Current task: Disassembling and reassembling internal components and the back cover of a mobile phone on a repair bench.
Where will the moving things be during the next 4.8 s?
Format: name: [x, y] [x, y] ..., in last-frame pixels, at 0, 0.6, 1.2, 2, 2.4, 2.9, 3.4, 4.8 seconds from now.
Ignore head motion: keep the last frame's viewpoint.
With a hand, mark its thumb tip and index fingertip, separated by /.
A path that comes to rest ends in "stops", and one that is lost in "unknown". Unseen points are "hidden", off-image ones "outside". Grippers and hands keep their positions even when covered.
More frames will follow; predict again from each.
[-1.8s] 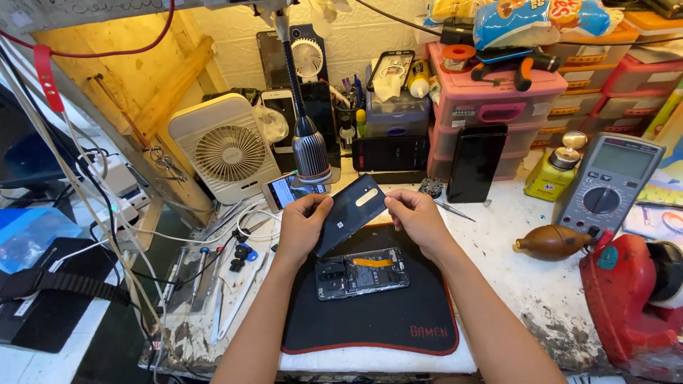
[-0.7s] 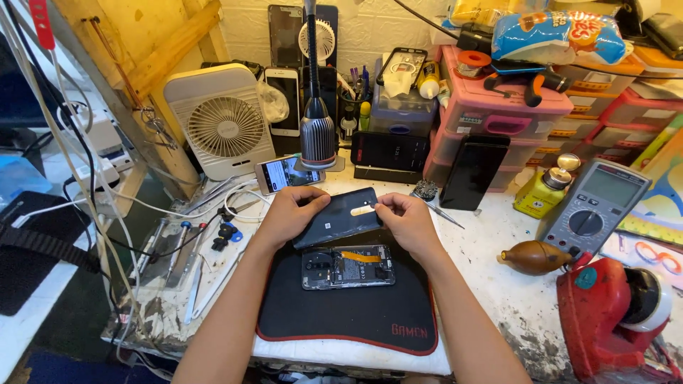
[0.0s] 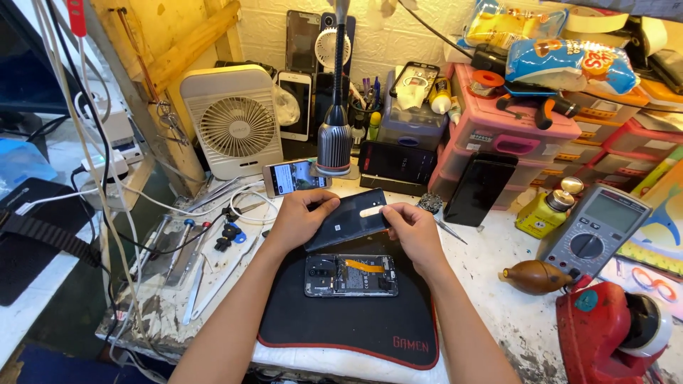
dark phone back cover: [346, 220] [348, 219] [351, 220] [364, 203] [380, 198] [399, 189] [413, 185] [383, 201]
phone body with orange flex cable: [351, 275] [351, 275] [351, 275] [351, 275] [351, 275] [351, 275] [364, 269] [334, 203]
left hand: [336, 198]/[340, 199] [334, 197]/[339, 199] [339, 199]/[344, 202] [353, 217]/[350, 207] [343, 208]/[343, 217] [330, 206]/[337, 207] [369, 292]/[386, 253] [336, 227]/[327, 205]
right hand: [386, 209]/[379, 211] [392, 207]/[379, 212] [390, 207]/[381, 210] [387, 208]/[349, 206] [399, 194]/[367, 208] [420, 187]/[387, 198] [431, 186]/[397, 191] [376, 224]/[393, 198]

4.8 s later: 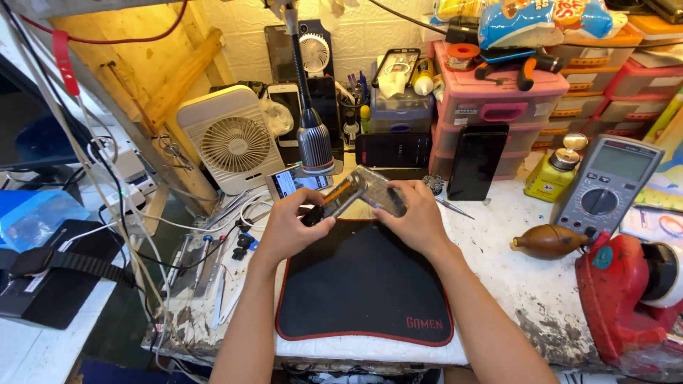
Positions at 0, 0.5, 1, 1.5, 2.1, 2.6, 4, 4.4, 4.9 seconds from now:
dark phone back cover: [379, 191] [353, 197] [346, 210] [307, 194] [298, 194] [295, 192] [304, 194] [301, 193] [298, 192]
phone body with orange flex cable: [334, 201] [333, 207] [339, 210] [302, 197] [294, 197] stops
left hand: [333, 223]/[323, 203] [336, 193]/[318, 181] [341, 193]/[340, 190] [300, 178]/[306, 188] [293, 178]/[296, 189] [291, 177]/[295, 186] [297, 181]/[304, 189] [296, 181]/[303, 189] [293, 179]/[299, 185]
right hand: [375, 214]/[389, 186] [366, 205]/[370, 185] [352, 214]/[344, 197] [363, 208]/[369, 196] [338, 233]/[341, 215] [339, 215]/[335, 210] [416, 178]/[414, 173] [351, 218]/[363, 198] [354, 267]/[338, 249]

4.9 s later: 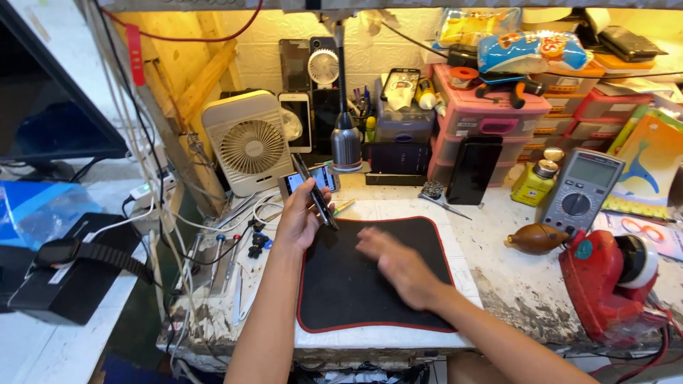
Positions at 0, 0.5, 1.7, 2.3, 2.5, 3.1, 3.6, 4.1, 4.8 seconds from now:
right hand: [379, 257]/[359, 244] [357, 269]/[343, 252] [382, 260]/[386, 230] outside/[352, 364] [399, 308]/[396, 301] [305, 361]/[290, 310] [380, 251]/[395, 226] [306, 331]/[293, 286] [374, 277]/[378, 238]

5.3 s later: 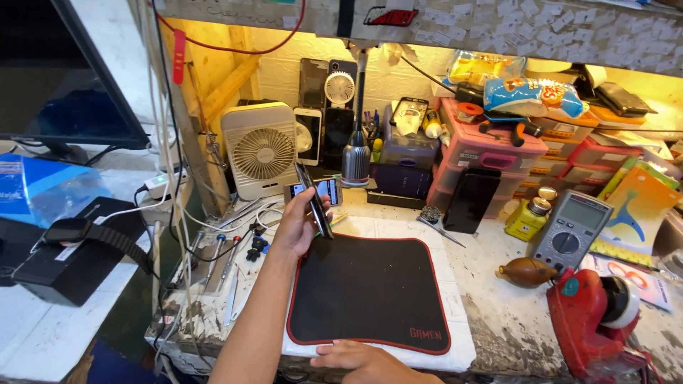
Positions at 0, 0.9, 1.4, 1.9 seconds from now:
dark phone back cover: [317, 202] [316, 199] [317, 200] [364, 253]
phone body with orange flex cable: [312, 204] [311, 202] [312, 202] [360, 244]
left hand: [313, 189]/[317, 193] [313, 187]/[314, 190] [314, 186]/[316, 191] [379, 245]/[361, 228]
right hand: outside [370, 278]/[365, 283] [320, 368]/[299, 337] [405, 227]/[366, 229]

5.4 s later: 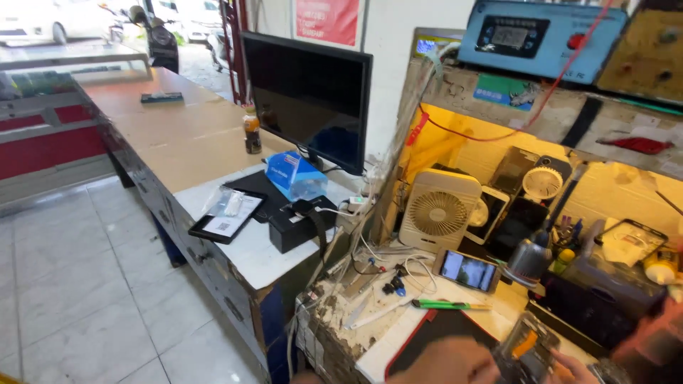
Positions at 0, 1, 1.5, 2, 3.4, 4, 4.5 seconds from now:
dark phone back cover: hidden [559, 350] [615, 383] [512, 357] [503, 363] [512, 357] [542, 353]
phone body with orange flex cable: [523, 350] [537, 320] [524, 365] [497, 361] [502, 368] [513, 360] [543, 353]
left hand: [493, 367]/[478, 379] [532, 346]/[542, 280] [504, 377]/[554, 336] [489, 309]/[493, 310] [478, 338]/[477, 334] [498, 339]/[502, 327] [524, 321]/[528, 319]
right hand: [541, 345]/[522, 332] [576, 347]/[570, 328] [597, 359]/[614, 344] outside/[503, 337] outside/[511, 354] [505, 376]/[526, 340] [550, 350]/[556, 349]

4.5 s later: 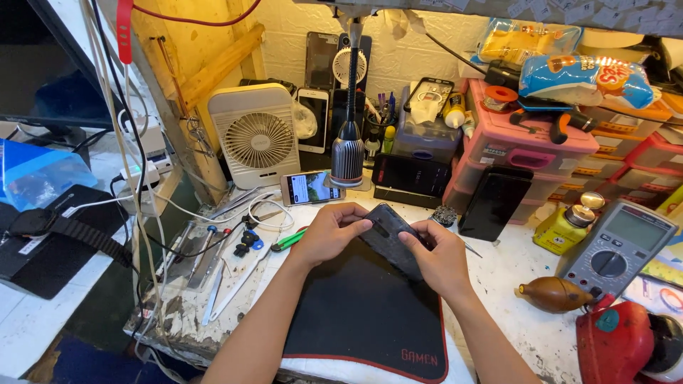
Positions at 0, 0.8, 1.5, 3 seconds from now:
dark phone back cover: [394, 241] [390, 241] [384, 246] [373, 215]
phone body with orange flex cable: [393, 244] [392, 241] [384, 247] [373, 216]
left hand: [371, 222]/[375, 217] [370, 222]/[377, 216] [367, 209]/[370, 217] [360, 204]/[369, 193]
right hand: [399, 235]/[403, 231] [390, 245]/[392, 243] [391, 225]/[390, 245] [374, 245]/[381, 245]

